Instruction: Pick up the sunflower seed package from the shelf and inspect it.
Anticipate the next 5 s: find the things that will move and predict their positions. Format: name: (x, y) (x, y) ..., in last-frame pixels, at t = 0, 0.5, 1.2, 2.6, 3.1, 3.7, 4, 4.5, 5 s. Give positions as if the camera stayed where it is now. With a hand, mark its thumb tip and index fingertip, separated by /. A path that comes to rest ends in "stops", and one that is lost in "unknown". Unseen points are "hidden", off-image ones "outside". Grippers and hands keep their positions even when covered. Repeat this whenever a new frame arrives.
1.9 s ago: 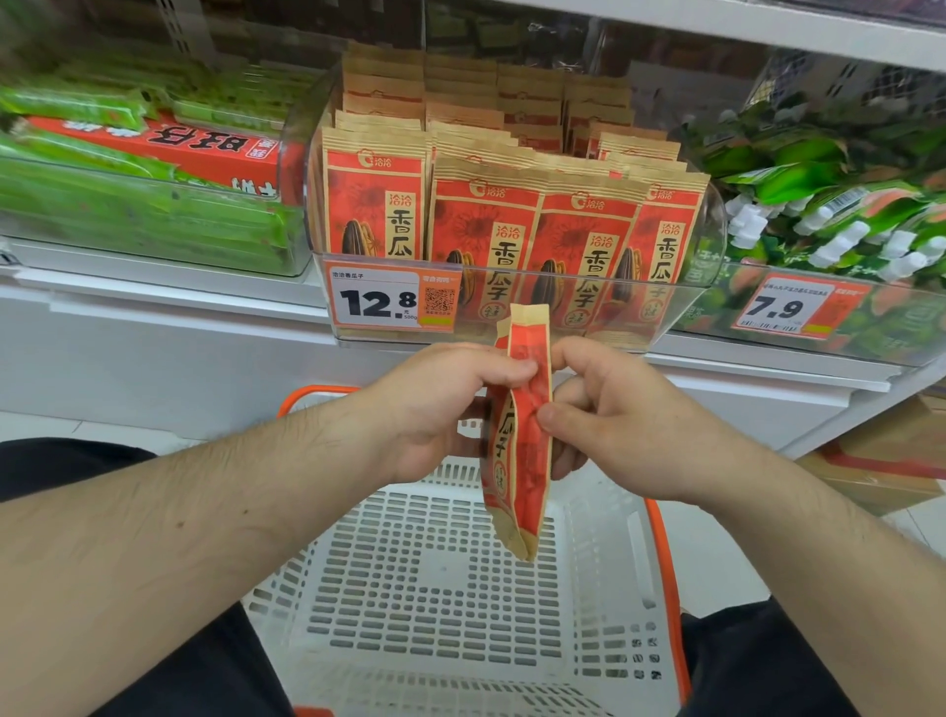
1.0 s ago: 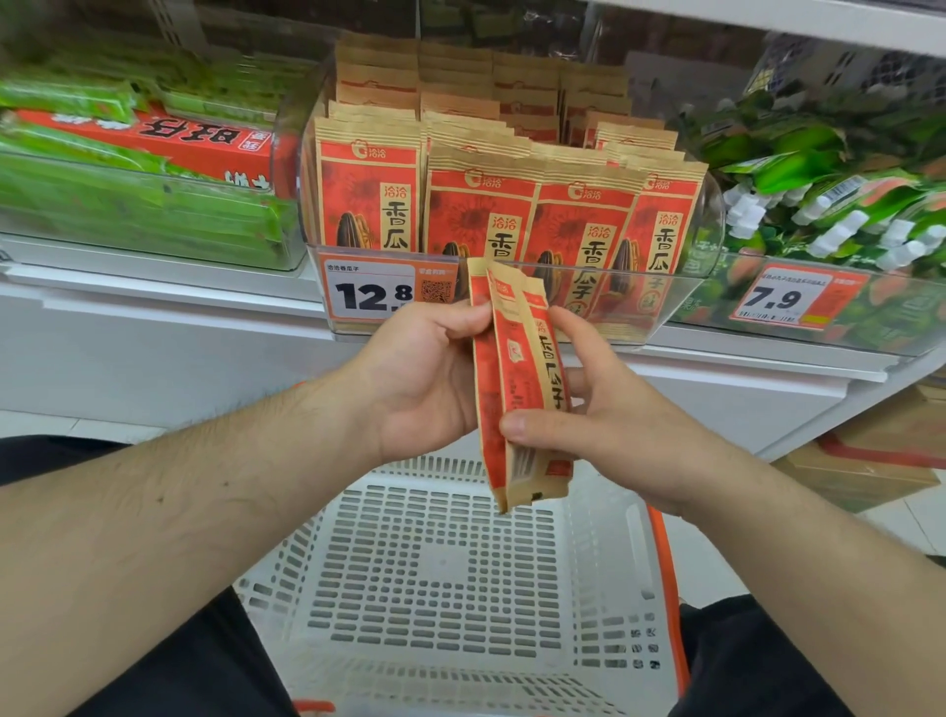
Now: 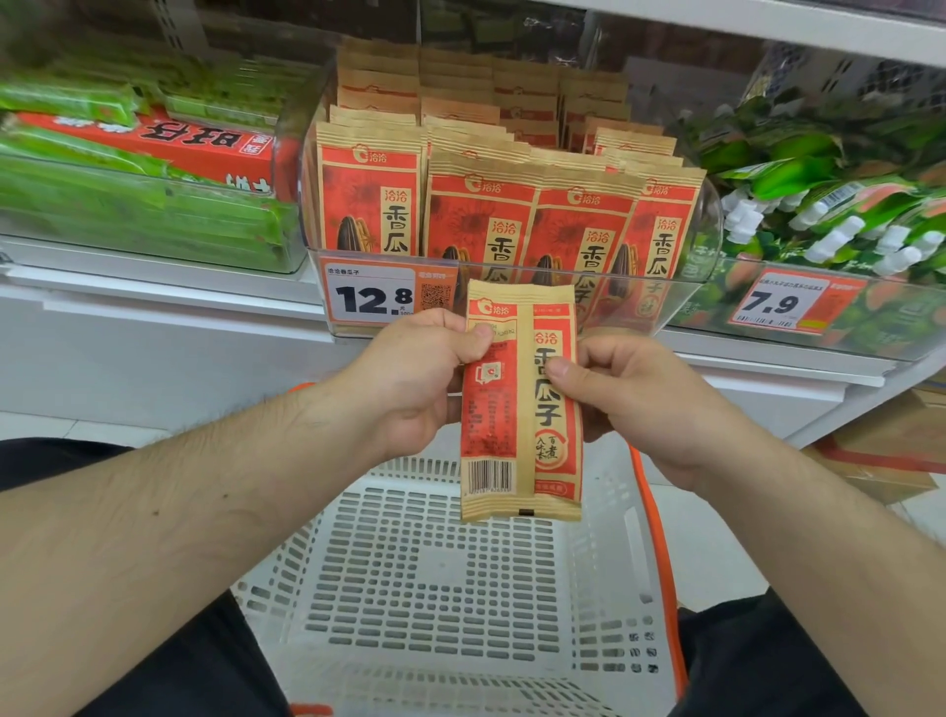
red and tan sunflower seed packet: (520, 402) (517, 394) (530, 427) (522, 372) (535, 370) (546, 390) (550, 421) (548, 429) (552, 412)
left hand: (492, 332)/(489, 339) (505, 339)/(471, 342) (542, 371)/(528, 374) (553, 416)/(492, 345) (557, 422)/(510, 350) (566, 408)/(499, 339) (537, 328)/(488, 348) (588, 416)/(591, 368) (567, 463)/(594, 350)
right hand: (548, 365)/(552, 397) (507, 447)/(520, 365) (550, 357)/(539, 388) (549, 375)/(502, 346) (552, 377)/(525, 349) (562, 395)/(528, 337) (514, 397)/(517, 415) (536, 349)/(508, 442) (541, 336)/(498, 419)

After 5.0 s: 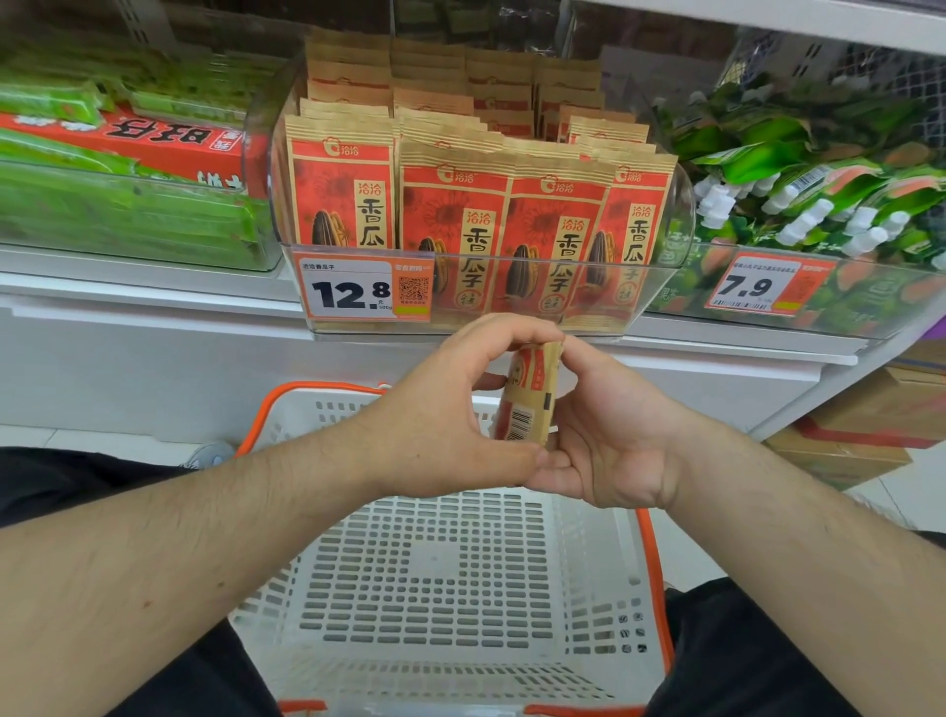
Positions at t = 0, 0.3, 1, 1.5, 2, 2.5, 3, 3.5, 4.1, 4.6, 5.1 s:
red and tan sunflower seed packet: (529, 399) (518, 380) (487, 109) (323, 120) (311, 174) (348, 208) (274, 226) stops
clear plastic bin of seed packets: (476, 225) (476, 225) (476, 225) (476, 225) (476, 225) (476, 225) (476, 225) (476, 225) (477, 235) (463, 227) (467, 258)
left hand: (545, 448)/(569, 336) (553, 399)/(539, 328) (382, 224)/(362, 174) (312, 158)/(292, 124) (277, 119)/(251, 90) (337, 181)/(308, 107) (468, 155)/(428, 74) (459, 155)/(411, 62) (492, 311)/(486, 285) (460, 279)/(468, 276) (446, 313)/(461, 305)
right hand: (519, 325)/(480, 410) (515, 330)/(483, 399) (501, 148)/(494, 179) (338, 139)/(348, 126) (335, 122)/(365, 137) (311, 144)/(351, 165) (421, 89)/(453, 80) (382, 86)/(420, 72) (411, 130)/(433, 82) (406, 125)/(423, 73) (408, 156)/(416, 82)

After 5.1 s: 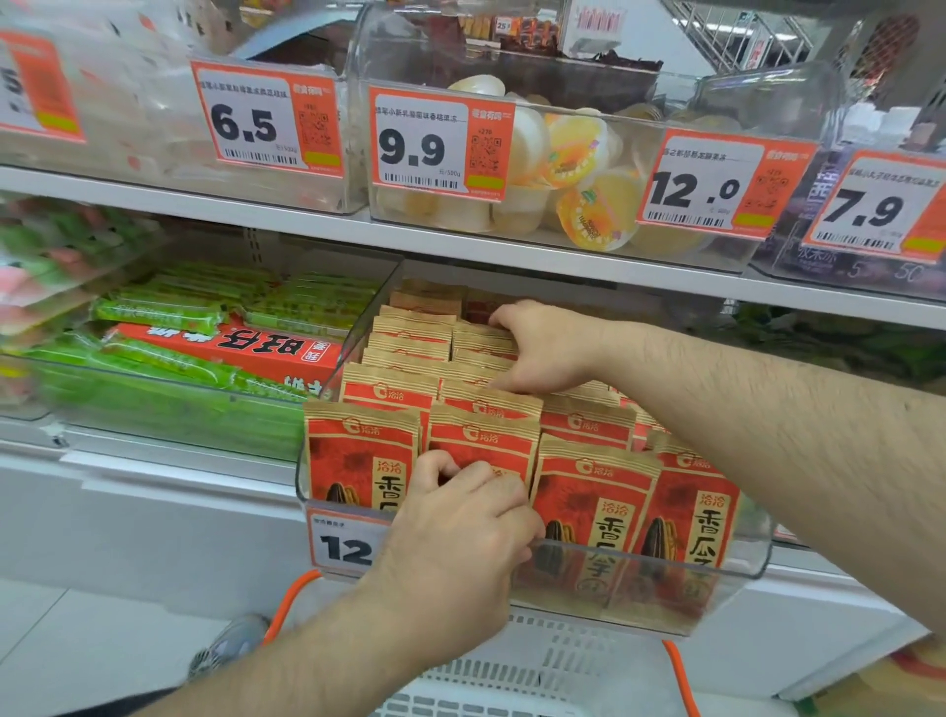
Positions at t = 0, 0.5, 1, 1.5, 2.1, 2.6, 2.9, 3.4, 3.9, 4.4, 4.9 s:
red and tan sunflower seed packet: hidden hidden hidden hidden hidden (577, 271) (624, 295) (628, 522) (623, 649) (599, 662) (580, 656)
left hand: (515, 558)/(531, 551) (488, 341)/(467, 317) (516, 370)/(495, 322) (525, 383)/(490, 327) (504, 432)/(500, 335) (523, 366)/(500, 325) (498, 283)/(503, 276) (613, 417)/(625, 420) (586, 550)/(591, 569) (558, 563)/(560, 574) (544, 564)/(545, 574)
right hand: (479, 385)/(486, 317) (482, 391)/(503, 331) (504, 341)/(507, 351) (484, 332)/(502, 359) (496, 348)/(525, 346) (655, 255)/(640, 241) (744, 201)/(737, 178) (691, 379)/(740, 326) (637, 520)/(624, 543) (619, 646)/(599, 653) outside/(578, 652)

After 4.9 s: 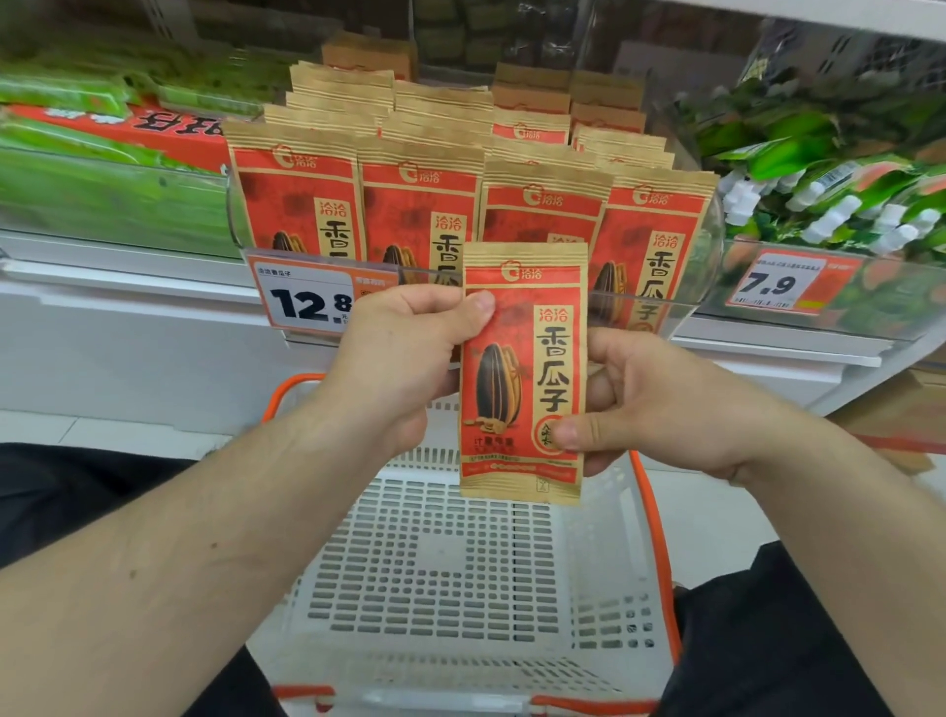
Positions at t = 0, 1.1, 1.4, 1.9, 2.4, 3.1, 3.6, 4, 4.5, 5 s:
red and tan sunflower seed packet: (523, 373) (542, 435) (541, 442) (540, 439) (551, 437) (547, 423) (554, 424) (546, 424) (538, 422) (535, 456)
left hand: (491, 299)/(492, 307) (539, 351)/(535, 358) (536, 350)/(543, 357) (529, 348)/(538, 360) (522, 346)/(534, 361) (519, 322)/(554, 337) (520, 345)/(520, 361) (509, 341)/(514, 346) (493, 345)/(499, 347) (557, 367)/(527, 381)
right hand: (548, 439)/(524, 374) (544, 360)/(535, 397) (537, 429)/(543, 411) (562, 488)/(542, 404) (571, 522)/(492, 345) (544, 443)/(527, 373) (596, 325)/(564, 378) (571, 400)/(546, 405) (571, 502)/(532, 395) (536, 547)/(506, 420)

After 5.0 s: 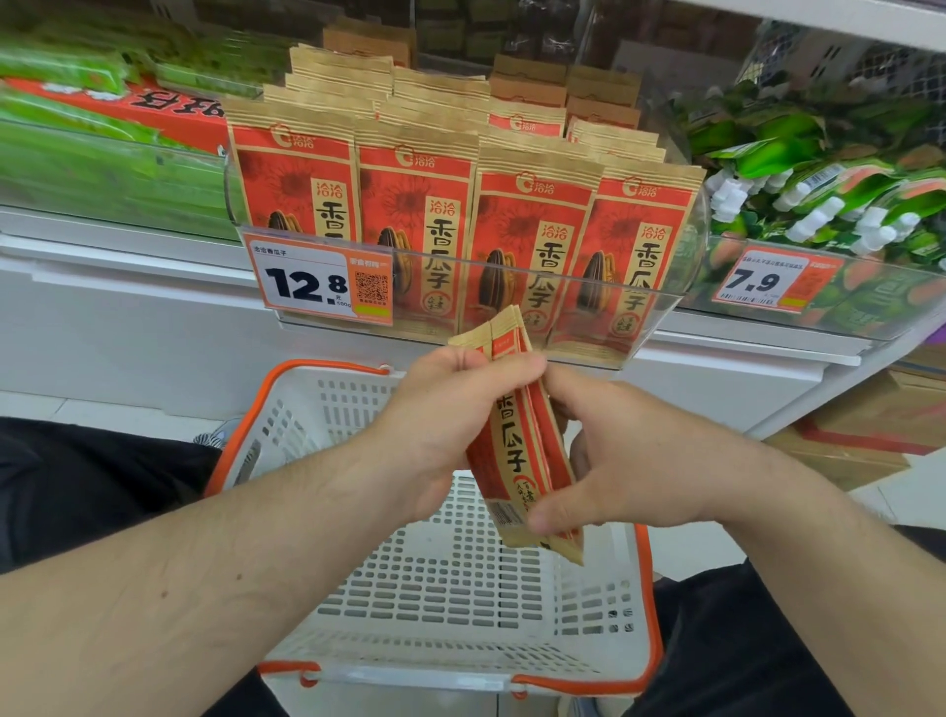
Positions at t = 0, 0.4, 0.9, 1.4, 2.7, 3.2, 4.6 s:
red and tan sunflower seed packet: (520, 436) (539, 448) (533, 441) (534, 432) (553, 409) (550, 449) (519, 413)
left hand: (544, 351)/(516, 365) (532, 368)/(549, 370) (513, 359)/(531, 375) (498, 353)/(517, 370) (560, 468)/(530, 432) (525, 376)/(522, 395) (484, 428)/(510, 391)
right hand: (519, 522)/(494, 401) (542, 369)/(549, 409) (547, 453)/(531, 408) (571, 527)/(472, 368) (551, 347)/(538, 424) (569, 496)/(555, 457) (558, 374)/(552, 376)

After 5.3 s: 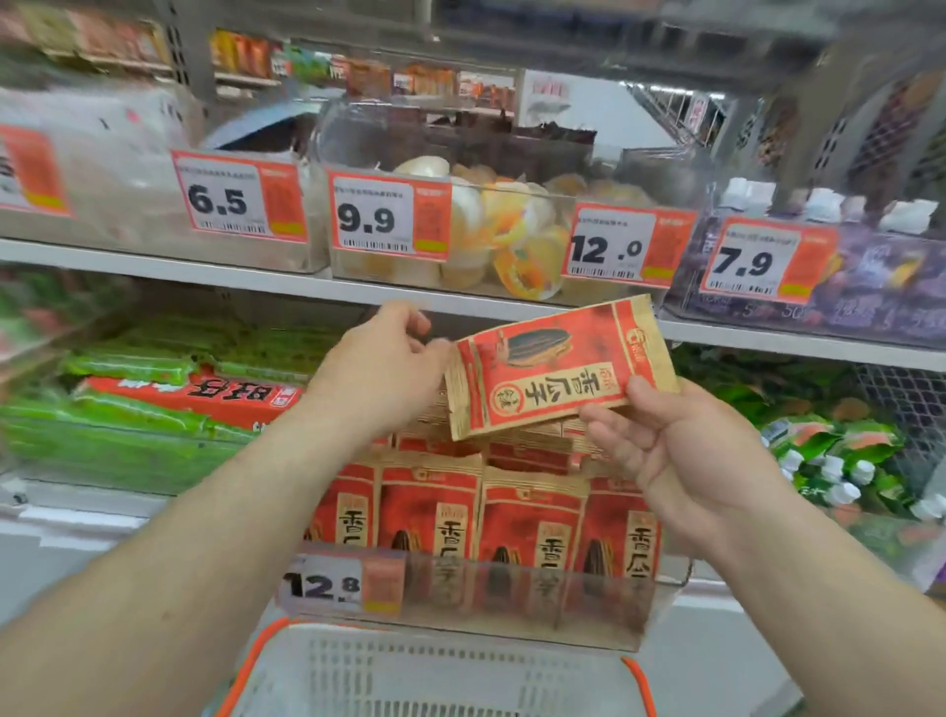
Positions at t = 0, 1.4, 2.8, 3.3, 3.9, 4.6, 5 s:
red and tan sunflower seed packet: (559, 367) (459, 357) (448, 377) hidden hidden hidden hidden
red and tan sunflower seed packet: hidden hidden hidden (510, 358) (642, 360) (502, 522) (458, 634)
left hand: (451, 333)/(436, 329) (449, 383)/(446, 391) (452, 392)/(448, 395) (442, 370)/(449, 385) (464, 382)/(456, 410) (462, 364)/(478, 360) (452, 526)/(462, 536)
right hand: (623, 378)/(611, 371) (500, 340)/(511, 354) (476, 366)/(453, 358) (575, 353)/(550, 347) (728, 361)/(718, 347) (577, 432)/(554, 438) (509, 522)/(483, 540)

